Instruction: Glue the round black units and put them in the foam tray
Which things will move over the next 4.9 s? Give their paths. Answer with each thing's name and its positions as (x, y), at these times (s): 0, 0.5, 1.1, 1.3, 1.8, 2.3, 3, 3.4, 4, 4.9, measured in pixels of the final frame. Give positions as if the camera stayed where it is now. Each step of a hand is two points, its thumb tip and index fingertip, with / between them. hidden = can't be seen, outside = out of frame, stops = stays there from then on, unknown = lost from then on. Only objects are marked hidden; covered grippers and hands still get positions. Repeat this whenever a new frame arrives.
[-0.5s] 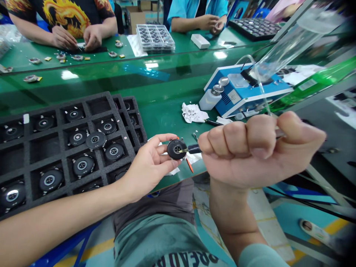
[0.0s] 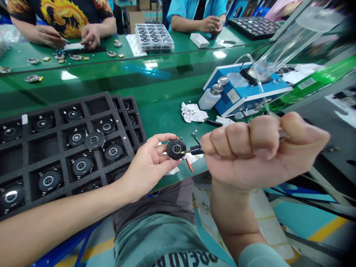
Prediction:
right hand: (297, 111)/(265, 156) (314, 104)/(276, 152) (315, 104)/(261, 147) (314, 102)/(262, 147) (325, 115)/(262, 149) (347, 111)/(269, 149) (326, 102)/(272, 151) (297, 105)/(274, 154) (304, 105)/(275, 153) (295, 104)/(274, 156)

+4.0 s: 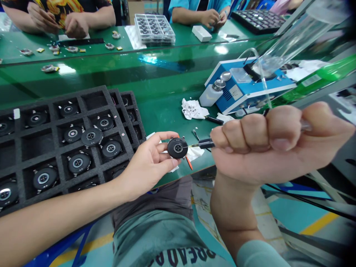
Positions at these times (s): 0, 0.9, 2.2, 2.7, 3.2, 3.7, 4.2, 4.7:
round black watch unit: (177, 148) (178, 148) (178, 145) (179, 141) (179, 141) (179, 145) (179, 147) (185, 151)
glue syringe: (248, 136) (246, 140) (192, 104) (174, 121) stops
thin black probe on a cable: hidden hidden hidden (263, 124) (256, 157) (237, 138) (265, 157) (265, 157)
left hand: (187, 161)/(180, 138) (186, 161)/(179, 138) (190, 158)/(177, 135) (196, 153)/(176, 130) (193, 154)/(177, 130) (190, 159)/(176, 134) (193, 166)/(179, 137) (191, 157)/(187, 134)
right hand: (319, 99)/(281, 151) (310, 98)/(280, 155) (195, 94)/(192, 98) (252, 126)/(259, 116) (253, 154)/(252, 150) (226, 137)/(217, 133) (189, 155)/(188, 142) (190, 139)/(185, 139)

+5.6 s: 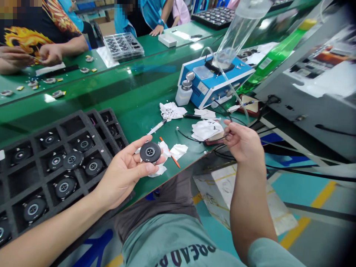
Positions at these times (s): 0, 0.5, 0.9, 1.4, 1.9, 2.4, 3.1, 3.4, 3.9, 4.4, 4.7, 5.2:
round black watch unit: (150, 152) (150, 151) (155, 150) (168, 143) (166, 144) (166, 145) (166, 145) (165, 146) (163, 148) stops
thin black probe on a cable: (225, 136) (193, 144) (196, 140) (207, 137) (198, 138) (197, 138) (195, 139) (193, 141) (190, 143) stops
left hand: (160, 164)/(151, 137) (158, 161)/(150, 139) (164, 158)/(154, 138) (176, 153)/(166, 133) (174, 152)/(166, 134) (174, 153)/(166, 134) (173, 153)/(166, 134) (173, 155)/(166, 135) (171, 157)/(165, 137) stops
right hand: (226, 126)/(224, 124) (183, 145)/(182, 143) (188, 140)/(184, 135) (198, 138)/(191, 137) (195, 139)/(189, 138) (194, 139)/(188, 139) (192, 140)/(186, 140) (190, 143)/(186, 142) (188, 144)/(184, 143) stops

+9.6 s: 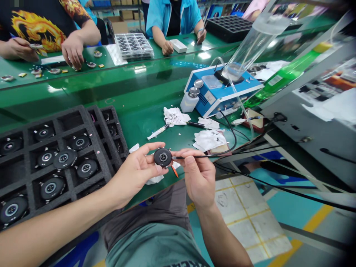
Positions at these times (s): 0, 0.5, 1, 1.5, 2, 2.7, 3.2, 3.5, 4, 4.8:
glue syringe: (158, 132) (158, 132) (158, 132) (158, 132) (158, 132) (174, 108) (220, 105) (207, 133) (205, 137) (206, 138)
right hand: (187, 157)/(183, 157) (187, 157)/(183, 157) (187, 156)/(182, 156) (192, 156)/(186, 154) (172, 142)/(162, 140) (174, 107)/(173, 106) (250, 82)/(233, 99) (241, 106)/(231, 140) (250, 117)/(228, 144) (246, 115)/(231, 146)

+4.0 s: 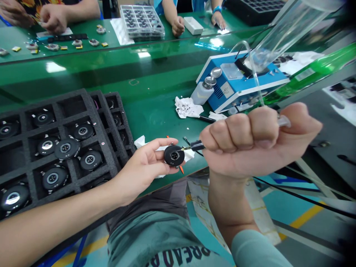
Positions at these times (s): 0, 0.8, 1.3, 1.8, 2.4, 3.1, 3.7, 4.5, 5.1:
round black watch unit: (174, 156) (174, 155) (173, 155) (173, 154) (174, 154) (177, 154) (176, 156) (175, 155) (166, 135)
glue syringe: (236, 135) (238, 137) (239, 138) (239, 139) (236, 141) (229, 138) (238, 130) (268, 121) (219, 122)
left hand: (181, 166)/(180, 143) (181, 164)/(180, 142) (180, 164)/(179, 142) (180, 163)/(179, 141) (179, 163)/(179, 141) (182, 165)/(183, 142) (182, 167)/(181, 143) (181, 166)/(179, 143) (180, 144)/(163, 121)
right hand: (322, 113)/(261, 145) (318, 110)/(265, 147) (309, 102)/(267, 147) (299, 108)/(268, 149) (340, 114)/(263, 151) (315, 99)/(259, 147) (331, 95)/(262, 142) outside/(293, 133) (182, 99)/(179, 108)

